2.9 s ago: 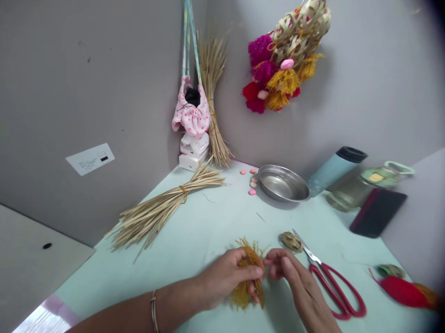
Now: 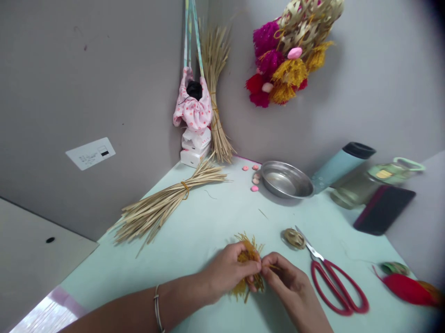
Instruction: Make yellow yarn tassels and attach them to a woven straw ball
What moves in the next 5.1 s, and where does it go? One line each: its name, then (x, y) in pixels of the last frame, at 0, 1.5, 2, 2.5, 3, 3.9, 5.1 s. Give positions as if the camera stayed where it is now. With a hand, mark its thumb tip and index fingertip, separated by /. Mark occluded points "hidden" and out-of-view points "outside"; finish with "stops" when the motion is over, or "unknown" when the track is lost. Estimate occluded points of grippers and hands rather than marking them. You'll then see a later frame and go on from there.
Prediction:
left hand: (264, 266)/(259, 262) (263, 254)/(256, 255) (259, 253)/(253, 256) (260, 252)/(253, 256) (270, 271)/(261, 266) (260, 251)/(257, 255) (262, 254)/(257, 258)
right hand: (261, 263)/(261, 276) (261, 260)/(258, 267) (270, 270)/(257, 262) (278, 260)/(272, 248) (267, 259)/(268, 278) (265, 266)/(263, 271) (262, 262)/(264, 274)

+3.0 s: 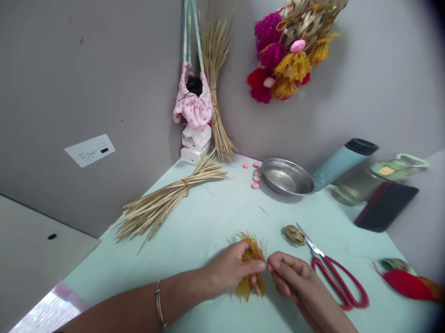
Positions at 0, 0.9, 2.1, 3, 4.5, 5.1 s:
yellow yarn tassel: (250, 265) (244, 256) (246, 259) (247, 263) (243, 260) (248, 265)
left hand: (271, 266)/(262, 262) (261, 247)/(258, 251) (263, 251)/(258, 255) (264, 262)/(260, 261) (262, 247)/(254, 253) (266, 258)/(259, 260)
right hand: (268, 256)/(269, 274) (266, 262)/(264, 267) (263, 258)/(265, 270) (263, 261)/(264, 258) (276, 264)/(266, 256) (263, 255)/(264, 273)

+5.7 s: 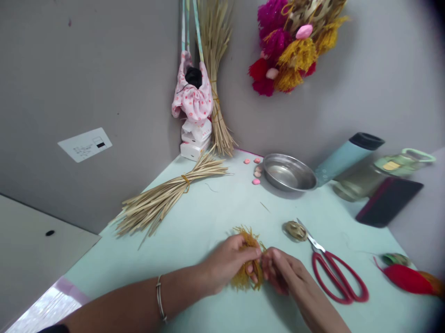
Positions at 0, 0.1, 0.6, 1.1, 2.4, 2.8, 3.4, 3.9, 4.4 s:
left hand: (265, 250)/(259, 255) (267, 254)/(261, 256) (266, 250)/(262, 256) (263, 253)/(260, 254) (262, 244)/(254, 248) (258, 241)/(251, 244) (267, 257)/(260, 258) (267, 256)/(260, 256) (265, 252)/(259, 253)
right hand: (270, 246)/(269, 273) (264, 250)/(268, 275) (266, 252)/(267, 265) (260, 258)/(263, 267) (290, 248)/(287, 247) (293, 236)/(291, 248) (270, 248)/(271, 254) (276, 244)/(276, 254) (263, 253)/(261, 258)

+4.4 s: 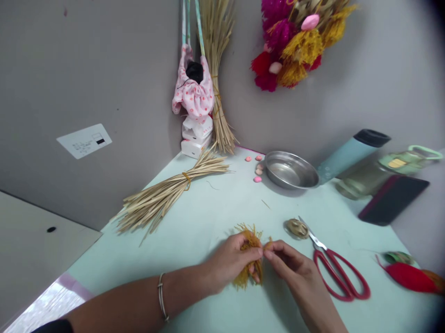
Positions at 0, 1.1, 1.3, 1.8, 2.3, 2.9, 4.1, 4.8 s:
yellow yarn tassel: (248, 256) (248, 255) (249, 256) (247, 251) (249, 255) (246, 255) (244, 248) (249, 257)
left hand: (268, 250)/(261, 251) (262, 249)/(260, 249) (268, 251)/(262, 251) (265, 242)/(259, 242) (264, 249)/(261, 252) (263, 248)/(260, 251) (262, 243)/(257, 242) (271, 252)/(265, 251)
right hand: (265, 251)/(263, 256) (265, 249)/(267, 260) (266, 250)/(268, 261) (268, 247)/(265, 251) (272, 248)/(271, 249) (274, 261)/(261, 253) (277, 249)/(271, 241) (275, 249)/(269, 252)

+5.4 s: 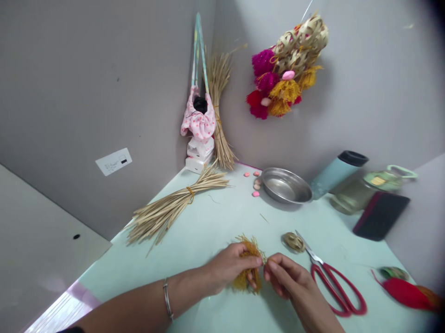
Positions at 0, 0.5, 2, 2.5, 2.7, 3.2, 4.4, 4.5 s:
left hand: (268, 261)/(263, 264) (269, 265)/(264, 269) (268, 259)/(266, 267) (261, 250)/(260, 258) (262, 251)/(260, 258) (268, 262)/(263, 263) stops
right hand: (267, 259)/(268, 277) (266, 259)/(267, 277) (286, 251)/(280, 252) (265, 262)/(266, 273) (262, 266)/(265, 276) (274, 257)/(272, 268) (276, 255)/(269, 260) (269, 258)/(268, 276)

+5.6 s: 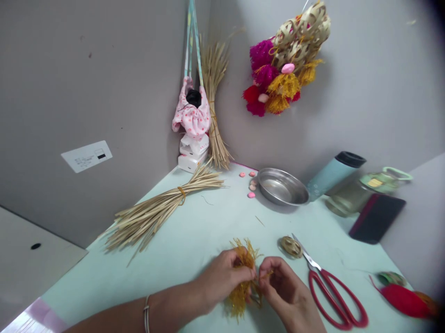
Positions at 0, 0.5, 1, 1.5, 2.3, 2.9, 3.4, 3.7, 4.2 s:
yellow yarn tassel: (243, 278) (243, 276) (242, 274) (248, 289) (244, 278) stops
left hand: (256, 276)/(255, 274) (258, 264)/(252, 265) (255, 260)/(249, 263) (268, 290)/(263, 286) (261, 274)/(256, 271) (260, 268)/(254, 269) (257, 274)/(254, 271) (259, 264)/(253, 264) (257, 266)/(252, 267)
right hand: (259, 273)/(262, 275) (258, 277)/(255, 288) (269, 266)/(262, 258) (265, 265)/(266, 281) (272, 260)/(264, 264) (262, 269)/(262, 280) (257, 275)/(259, 285) (256, 272)/(257, 283) (254, 269)/(253, 280)

